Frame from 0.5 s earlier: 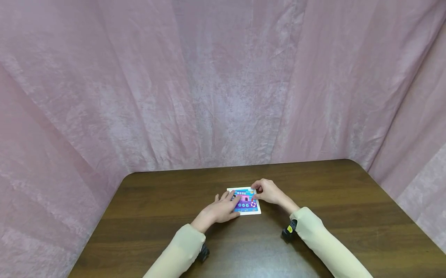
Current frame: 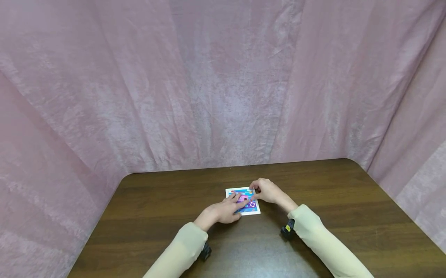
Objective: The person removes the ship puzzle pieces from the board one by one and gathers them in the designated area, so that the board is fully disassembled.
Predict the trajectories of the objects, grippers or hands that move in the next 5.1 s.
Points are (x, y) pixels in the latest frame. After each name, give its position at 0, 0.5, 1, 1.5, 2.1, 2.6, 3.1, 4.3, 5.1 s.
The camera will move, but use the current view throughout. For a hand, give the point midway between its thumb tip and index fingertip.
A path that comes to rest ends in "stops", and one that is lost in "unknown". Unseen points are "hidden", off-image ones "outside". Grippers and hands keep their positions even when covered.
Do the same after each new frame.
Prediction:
blue sky corner puzzle piece: (250, 192) (249, 191) (248, 190) (250, 190) (259, 190) (265, 188) (265, 188) (264, 189) (265, 192)
right hand: (248, 193) (249, 192) (248, 187) (250, 185) (257, 185) (263, 184) (262, 185) (262, 184) (256, 186)

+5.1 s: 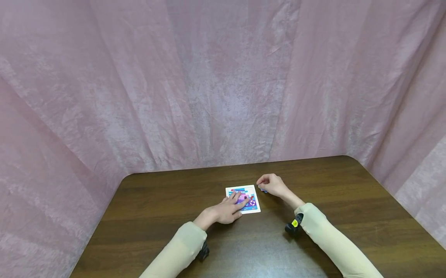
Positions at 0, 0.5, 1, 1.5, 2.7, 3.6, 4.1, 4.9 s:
puzzle piece with ship windows: (240, 191) (240, 191) (240, 191) (240, 191) (241, 191) (250, 189) (256, 187) (265, 184)
right hand: (256, 185) (251, 187) (247, 190) (246, 191) (244, 190) (253, 187) (258, 184) (268, 181)

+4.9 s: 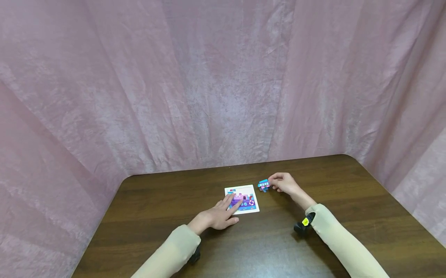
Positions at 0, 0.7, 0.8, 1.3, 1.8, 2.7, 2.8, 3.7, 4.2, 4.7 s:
puzzle piece with ship windows: (264, 184) (271, 183) (272, 183) stops
right hand: (266, 180) (274, 180) (275, 180) (277, 181) (276, 183) (276, 180) (275, 180) (262, 185) (254, 191) (249, 195)

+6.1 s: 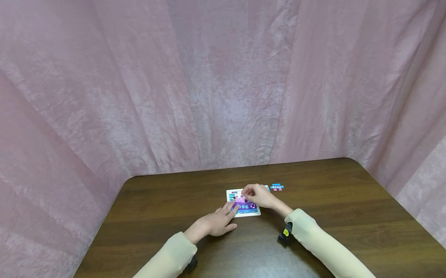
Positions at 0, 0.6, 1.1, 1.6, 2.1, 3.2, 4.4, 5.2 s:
striped pink and teal corner puzzle piece: (233, 195) (233, 195) (234, 194) (234, 194) (234, 194) (249, 188) (263, 187) (269, 186)
right hand: (242, 195) (237, 192) (236, 193) (236, 192) (234, 191) (249, 185) (263, 183) (270, 183)

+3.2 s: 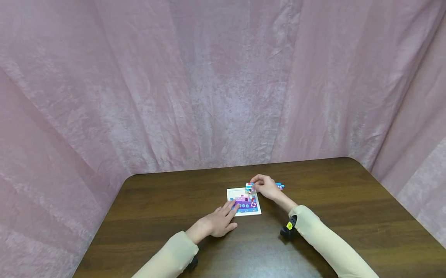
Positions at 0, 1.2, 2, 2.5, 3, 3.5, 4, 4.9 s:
striped pink and teal corner puzzle piece: (249, 188) (264, 186) (270, 186) (276, 184) (281, 183) (286, 183) stops
right hand: (250, 184) (263, 183) (270, 182) (275, 180) (280, 180) (285, 179) stops

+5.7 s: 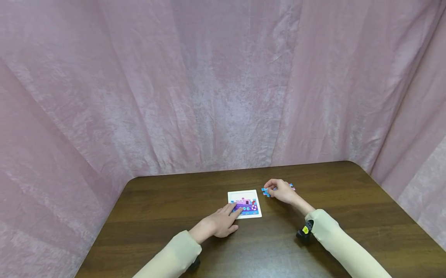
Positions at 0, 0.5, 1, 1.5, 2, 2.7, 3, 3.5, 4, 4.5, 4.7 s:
pink and purple edge puzzle piece: (252, 202) (252, 202) (251, 201) (252, 201) (254, 197) (262, 197) (266, 200) (269, 201) stops
right hand: (264, 189) (254, 197) (252, 202) (252, 200) (253, 194) (261, 192) (264, 194) (269, 197) (269, 201) (270, 200) (269, 197)

